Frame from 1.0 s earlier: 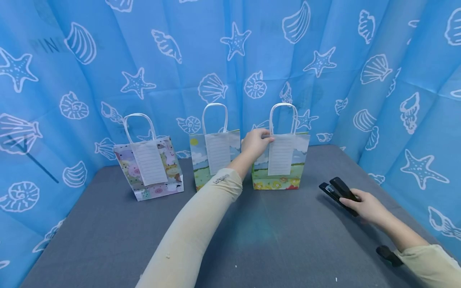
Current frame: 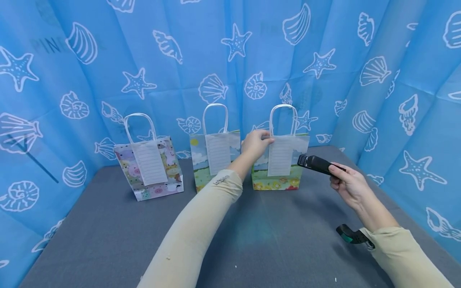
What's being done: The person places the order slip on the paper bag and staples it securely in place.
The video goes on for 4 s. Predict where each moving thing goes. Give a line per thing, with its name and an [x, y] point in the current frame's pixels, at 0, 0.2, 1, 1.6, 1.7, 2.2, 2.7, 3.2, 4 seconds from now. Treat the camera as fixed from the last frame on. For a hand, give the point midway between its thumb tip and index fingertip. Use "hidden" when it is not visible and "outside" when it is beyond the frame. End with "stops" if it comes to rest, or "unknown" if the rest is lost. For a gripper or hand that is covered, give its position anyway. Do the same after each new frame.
black stapler: [321, 166] [319, 160] [313, 163] [307, 161] [303, 161] [298, 134] [289, 123] [283, 126] [284, 126]
right hand: [334, 165] [332, 161] [331, 155] [320, 151] [318, 150] [305, 129] [294, 121] [287, 125] [288, 125]

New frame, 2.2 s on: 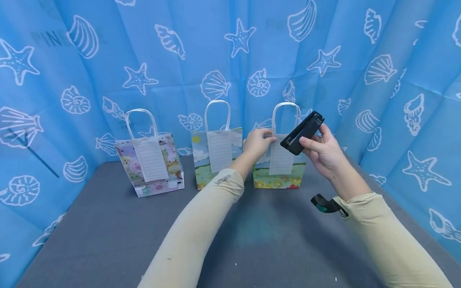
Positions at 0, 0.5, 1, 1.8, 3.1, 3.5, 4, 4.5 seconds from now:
black stapler: [303, 133] [293, 122] [287, 124] [288, 124] [296, 117] [325, 126] [337, 161] [341, 179]
left hand: [280, 135] [280, 135] [281, 134] [285, 138] [281, 138] [279, 132] [275, 127] [266, 135]
right hand: [308, 127] [297, 119] [291, 123] [291, 123] [298, 115] [334, 120] [347, 151] [354, 167]

